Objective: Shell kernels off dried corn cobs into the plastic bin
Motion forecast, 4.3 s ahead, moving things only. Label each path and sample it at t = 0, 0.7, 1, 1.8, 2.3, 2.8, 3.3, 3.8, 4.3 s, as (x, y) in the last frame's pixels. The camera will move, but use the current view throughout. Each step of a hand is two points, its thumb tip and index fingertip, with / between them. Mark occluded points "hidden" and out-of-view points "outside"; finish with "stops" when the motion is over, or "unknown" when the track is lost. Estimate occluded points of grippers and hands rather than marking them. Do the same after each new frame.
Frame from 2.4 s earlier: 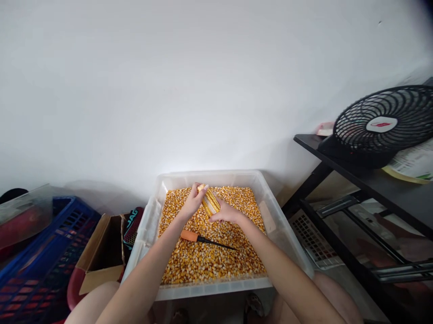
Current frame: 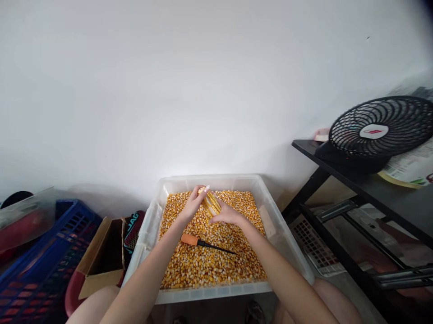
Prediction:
dried yellow corn cob: (210, 202) (210, 201) (209, 197) (209, 196) (210, 195) (211, 196) (211, 194) (217, 200) (225, 210)
left hand: (208, 191)/(208, 190) (211, 194)/(208, 187) (214, 196)/(207, 188) (217, 201)/(210, 187) (219, 207)/(213, 190) (219, 210)/(215, 192) (220, 207)/(216, 193) (228, 216)/(224, 199) (234, 226)/(235, 214)
right hand: (210, 222)/(207, 201) (208, 222)/(208, 206) (205, 217)/(209, 202) (205, 218)/(207, 206) (207, 219)/(208, 205) (207, 221)/(208, 206) (208, 220)/(207, 202) (222, 189)/(222, 188) (222, 198)/(222, 189)

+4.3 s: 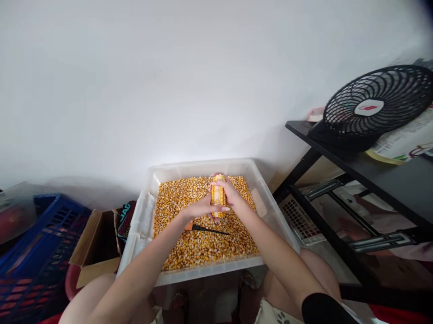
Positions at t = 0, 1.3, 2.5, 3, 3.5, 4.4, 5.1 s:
right hand: (215, 184)/(214, 175) (219, 180)/(218, 174) (220, 178)/(223, 180) (219, 180)/(220, 178) (221, 177)/(222, 175) (217, 180)/(217, 176) (216, 181)/(216, 177)

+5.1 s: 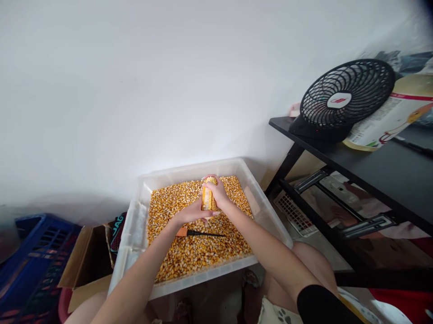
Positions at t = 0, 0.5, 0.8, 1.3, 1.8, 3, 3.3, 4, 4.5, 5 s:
dried yellow corn cob: (209, 197) (209, 198) (209, 200) (207, 202) (206, 203) (186, 187) (190, 189) (189, 188) (189, 190) (185, 192)
left hand: (216, 216)/(216, 206) (216, 212)/(214, 208) (214, 216)/(214, 209) (212, 213)/(210, 211) (210, 211)/(208, 212) (194, 185)/(193, 188) (198, 191)/(194, 194) (194, 187)/(187, 188) (193, 189)/(186, 190) (186, 180)/(183, 185)
right hand: (205, 185)/(206, 180) (204, 186)/(204, 181) (204, 187)/(203, 182) (202, 189)/(202, 184) (199, 186)/(199, 185) (194, 202)/(194, 182) (190, 207)/(194, 195) (190, 208)/(195, 193) (188, 210)/(195, 196) (186, 209)/(195, 197)

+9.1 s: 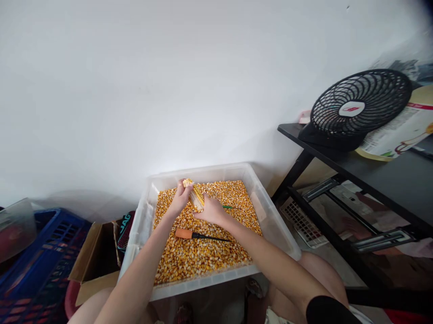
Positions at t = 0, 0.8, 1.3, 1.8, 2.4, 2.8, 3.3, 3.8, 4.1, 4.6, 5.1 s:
dried yellow corn cob: (194, 195) (193, 194) (193, 194) (194, 194) (195, 192) (196, 192) (195, 191) (192, 193) (193, 205) (189, 207) (187, 207)
left hand: (193, 184)/(190, 182) (196, 189)/(191, 182) (195, 191)/(191, 181) (195, 185)/(191, 180) (201, 190)/(191, 176) (204, 192)/(190, 176) (202, 194)/(190, 173) (197, 185)/(190, 175) (193, 184)/(195, 188) (187, 184)/(190, 188) (186, 184)/(190, 188)
right hand: (194, 215)/(201, 199) (193, 214)/(201, 200) (194, 215)/(201, 199) (194, 214)/(201, 198) (195, 212)/(203, 197) (195, 210)/(204, 196) (192, 212)/(200, 198) (188, 215)/(194, 196) (192, 204)/(186, 204) (190, 214)/(185, 208) (186, 218)/(182, 206)

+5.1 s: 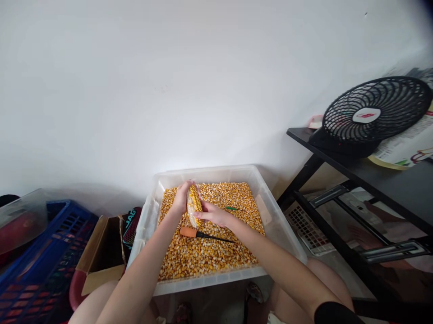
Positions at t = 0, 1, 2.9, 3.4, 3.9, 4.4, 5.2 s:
dried yellow corn cob: (194, 205) (194, 206) (206, 200) stops
right hand: (193, 216)/(189, 204) (190, 216)/(188, 205) (201, 185)/(204, 180) (206, 186)/(202, 185) (210, 183)/(205, 189) (206, 184)/(203, 183) (214, 179)/(206, 183)

